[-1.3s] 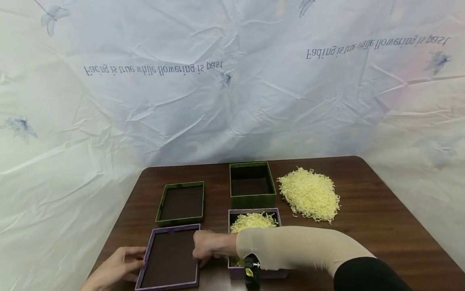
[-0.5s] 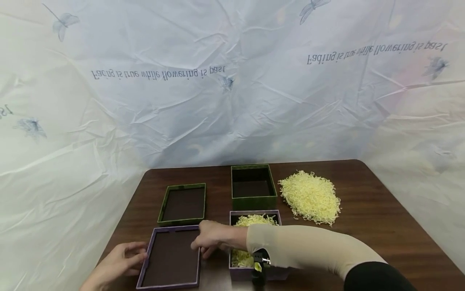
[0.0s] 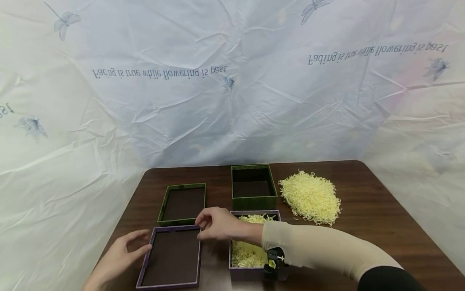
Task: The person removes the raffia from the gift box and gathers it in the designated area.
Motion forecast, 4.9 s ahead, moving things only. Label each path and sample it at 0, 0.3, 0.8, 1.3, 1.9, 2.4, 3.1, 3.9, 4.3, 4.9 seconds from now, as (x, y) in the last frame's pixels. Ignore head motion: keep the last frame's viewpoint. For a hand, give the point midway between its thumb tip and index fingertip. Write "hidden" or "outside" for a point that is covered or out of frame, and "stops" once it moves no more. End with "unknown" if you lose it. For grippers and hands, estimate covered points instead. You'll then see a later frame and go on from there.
left hand: (150, 240) (154, 235) (168, 232) (186, 230) (212, 231) (231, 236) (233, 238) stops
right hand: (196, 236) (202, 231) (218, 227) (233, 224) (244, 240) (247, 255) (248, 260) (255, 264) (254, 263) (250, 259)

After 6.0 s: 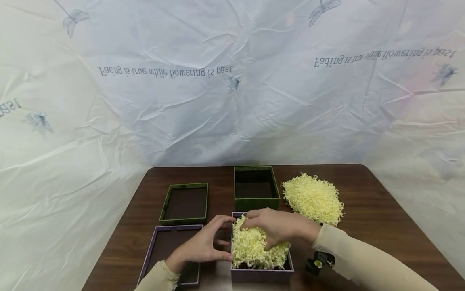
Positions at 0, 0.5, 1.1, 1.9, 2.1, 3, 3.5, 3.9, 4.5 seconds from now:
bunch of pale yellow raffia: (259, 244) (260, 240) (263, 233) (271, 225) (275, 222) (296, 219) (310, 224) (320, 231) (333, 245)
right hand: (253, 246) (256, 239) (260, 230) (271, 220) (274, 218) (301, 209) (315, 214) (322, 223) (336, 234)

